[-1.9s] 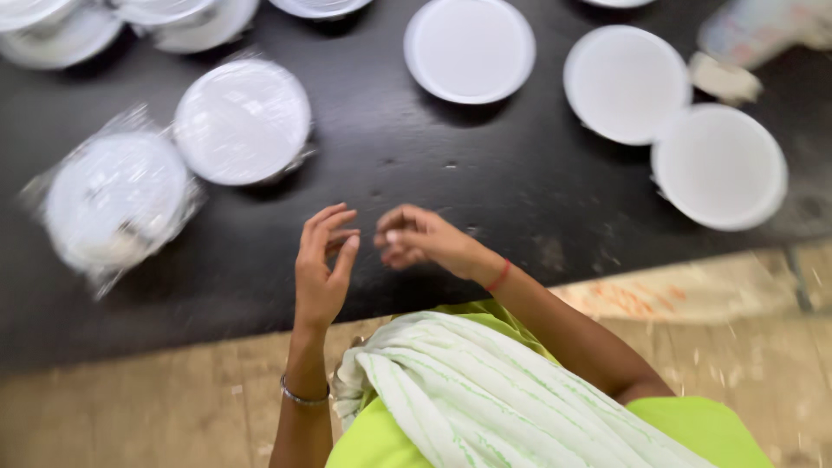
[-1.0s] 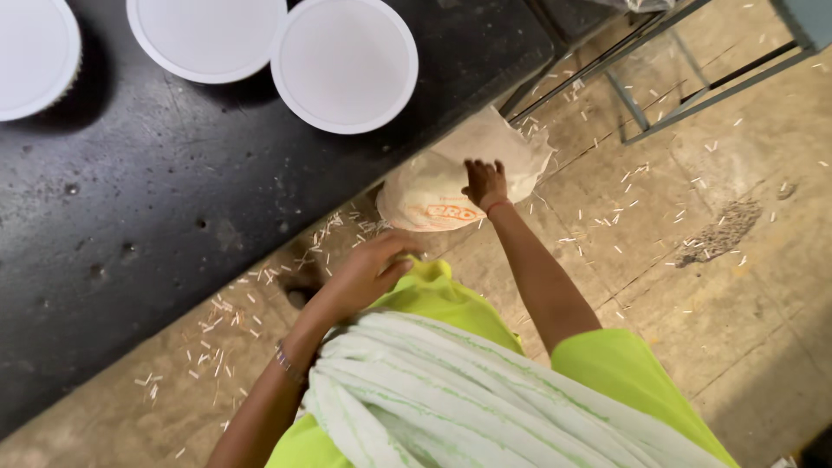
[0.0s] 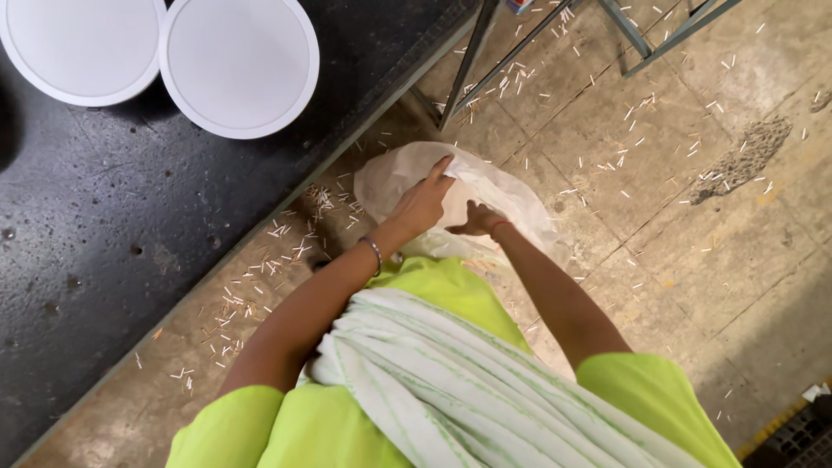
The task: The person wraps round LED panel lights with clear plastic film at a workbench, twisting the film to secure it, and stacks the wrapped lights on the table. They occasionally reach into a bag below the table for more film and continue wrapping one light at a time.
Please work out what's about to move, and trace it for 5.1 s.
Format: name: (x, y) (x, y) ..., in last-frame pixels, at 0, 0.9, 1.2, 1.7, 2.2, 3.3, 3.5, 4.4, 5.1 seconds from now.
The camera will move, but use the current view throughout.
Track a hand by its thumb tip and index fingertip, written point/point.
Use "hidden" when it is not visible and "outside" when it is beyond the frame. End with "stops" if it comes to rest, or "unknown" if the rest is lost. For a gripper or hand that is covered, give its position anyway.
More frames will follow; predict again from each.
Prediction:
clear plastic film bag: hidden (451, 117) (391, 130) (112, 233) (38, 309) outside outside outside (11, 299)
white sack with orange print: (455, 205) (419, 166) (419, 166) (419, 166) (419, 166) hidden hidden hidden hidden
left hand: (433, 201)/(452, 180) (417, 142)/(387, 99) (320, 122)/(348, 104) (42, 214)/(52, 213) outside outside outside outside (164, 289)/(70, 273)
right hand: (445, 225)/(463, 209) (506, 122)/(498, 117) (482, 128)/(467, 131) (219, 131)/(187, 96) (20, 185)/(47, 207) (48, 227)/(32, 183) (65, 246)/(20, 179) (132, 302)/(129, 296) outside

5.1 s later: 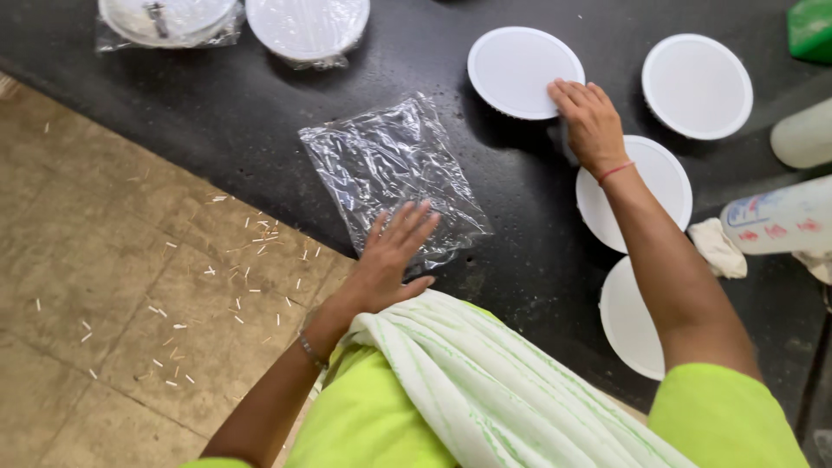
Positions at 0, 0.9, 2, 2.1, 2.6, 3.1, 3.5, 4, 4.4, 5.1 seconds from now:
round white LED panel light: (525, 73) (512, 215) (438, 201) (452, 192) (414, 158) (406, 144) (447, 187) (461, 252) stops
clear plastic film bag: (394, 179) (375, 150) (358, 154) (378, 140) (408, 158) (411, 154) (471, 154) (478, 238) (475, 244) (475, 249)
left hand: (430, 284)/(431, 220) (450, 182)/(448, 153) (448, 191)/(456, 150) (468, 195)/(471, 158) (479, 219)/(485, 177) (403, 198)/(419, 159) (419, 172)/(417, 142) (460, 202)/(463, 196) (467, 193)/(474, 178) (470, 206)/(480, 196)
right hand: (568, 107)/(551, 86) (581, 195)/(565, 199) (500, 212)/(492, 198) (508, 214)/(501, 199) (478, 180)/(467, 173) (458, 168)/(454, 156) (595, 157)/(578, 144) (496, 214)/(483, 205) (486, 220)/(477, 205) (490, 210)/(477, 208)

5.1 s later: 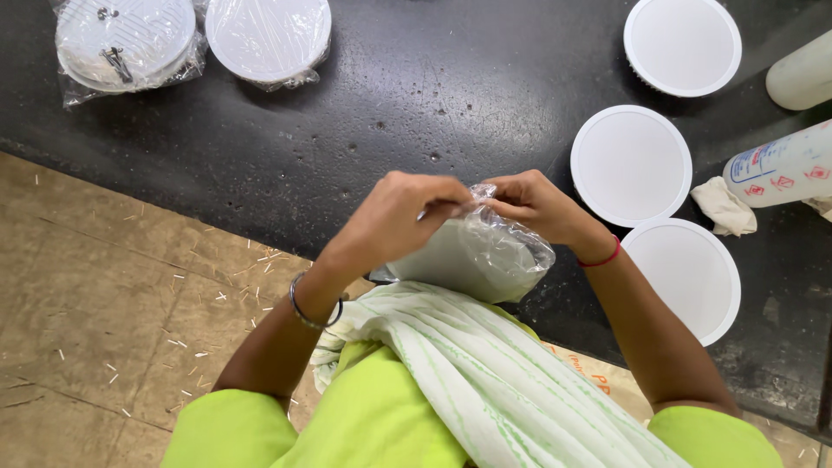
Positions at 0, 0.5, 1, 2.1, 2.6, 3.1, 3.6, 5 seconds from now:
round white LED panel light: (465, 255) (460, 252) (469, 257) (476, 261) (474, 260) (473, 255) (398, 93) hidden
clear plastic film bag: (473, 247) (470, 244) (475, 251) (480, 256) (477, 254) (474, 252) (398, 93) hidden
white sack with orange print: (598, 377) (598, 377) (598, 377) (598, 377) (598, 377) hidden hidden (608, 398)
left hand: (462, 206)/(470, 195) (468, 202)/(472, 184) (487, 214)/(495, 197) (497, 213)/(498, 203) (469, 210)/(484, 210) (481, 237)/(479, 204) (388, 113)/(362, 59) (541, 379)/(554, 372)
right hand: (483, 204)/(470, 203) (521, 210)/(492, 189) (519, 216)/(513, 204) (503, 213)/(499, 190) (507, 219)/(517, 207) (522, 210)/(512, 204) (552, 153)/(530, 143) (618, 382)/(666, 376)

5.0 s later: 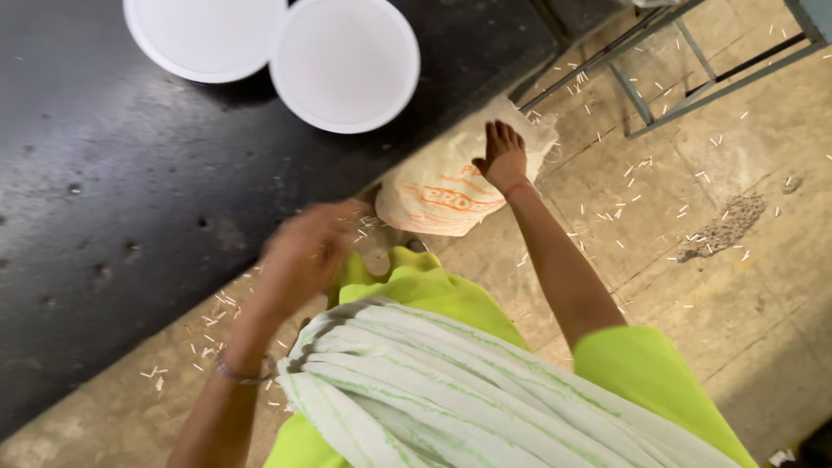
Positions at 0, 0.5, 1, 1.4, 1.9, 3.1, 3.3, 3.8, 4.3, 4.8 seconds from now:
clear plastic film bag: hidden hidden hidden hidden (521, 138) (126, 204) outside outside (116, 192) (72, 217)
white sack with orange print: (458, 179) (479, 218) (502, 231) (518, 225) (503, 170) (394, 209) stops
left hand: (345, 238)/(348, 221) (450, 222)/(451, 218) (470, 223)/(505, 205) (478, 201)/(522, 172) (468, 175)/(483, 122) (14, 199)/(21, 191) outside (38, 233)/outside (206, 226)/(176, 195) outside
right hand: (470, 157)/(487, 115) (492, 254)/(483, 246) (480, 238)/(484, 227) (496, 205)/(508, 193) (527, 146)/(520, 141) (177, 102)/(145, 102) (4, 85)/outside (71, 179)/(29, 179) (112, 177)/(66, 94) (182, 224)/(102, 163)

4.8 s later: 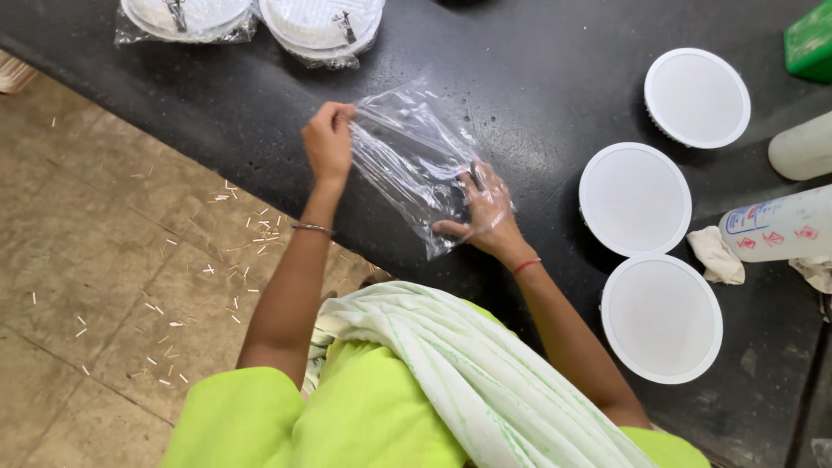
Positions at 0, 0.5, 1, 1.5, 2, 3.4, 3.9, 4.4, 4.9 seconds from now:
round white LED panel light: (634, 199) (634, 199) (635, 198) (660, 174) (513, 213) (433, 152) (468, 209) (472, 249) (469, 257)
clear plastic film bag: (422, 166) (412, 153) (409, 152) (401, 142) (387, 141) (436, 164) (482, 176) (481, 233) (476, 245)
left hand: (349, 104)/(350, 108) (428, 144)/(420, 107) (456, 227)/(438, 159) (450, 210)/(455, 168) (465, 185)/(455, 155) (420, 190)/(451, 172) (448, 182)/(450, 148) (475, 211)/(473, 193) (483, 198)/(482, 188)
right hand: (438, 229)/(462, 160) (466, 247)/(426, 242) (589, 249)/(603, 209) (692, 167)/(690, 171) (573, 240)/(560, 231) (460, 195)/(465, 183) (571, 172)/(557, 162) (506, 207)/(495, 199) (489, 218)/(489, 212)

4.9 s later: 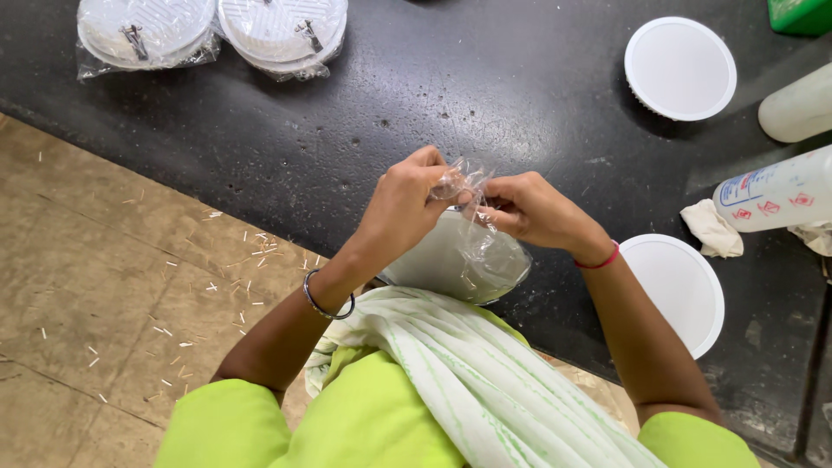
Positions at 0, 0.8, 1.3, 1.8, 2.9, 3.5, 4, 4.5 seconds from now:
round white LED panel light: (458, 256) (461, 258) (461, 258) (456, 257) (461, 261) (340, 84) (223, 117) (220, 115)
clear plastic film bag: (463, 243) (469, 249) (468, 253) (461, 252) (460, 256) (334, 88) (225, 120) (222, 118)
left hand: (464, 196)/(463, 186) (458, 211)/(470, 196) (478, 231)/(477, 214) (487, 206)/(488, 199) (458, 201)/(458, 190) (250, 178)/(243, 163) (227, 170)/(194, 149) (212, 127)/(184, 113)
right hand: (474, 214)/(474, 208) (495, 199)/(475, 179) (491, 206)/(468, 190) (494, 206)/(475, 193) (485, 218)/(487, 214) (396, 94)/(408, 80) (286, 133)/(294, 128) (425, 338)/(420, 349)

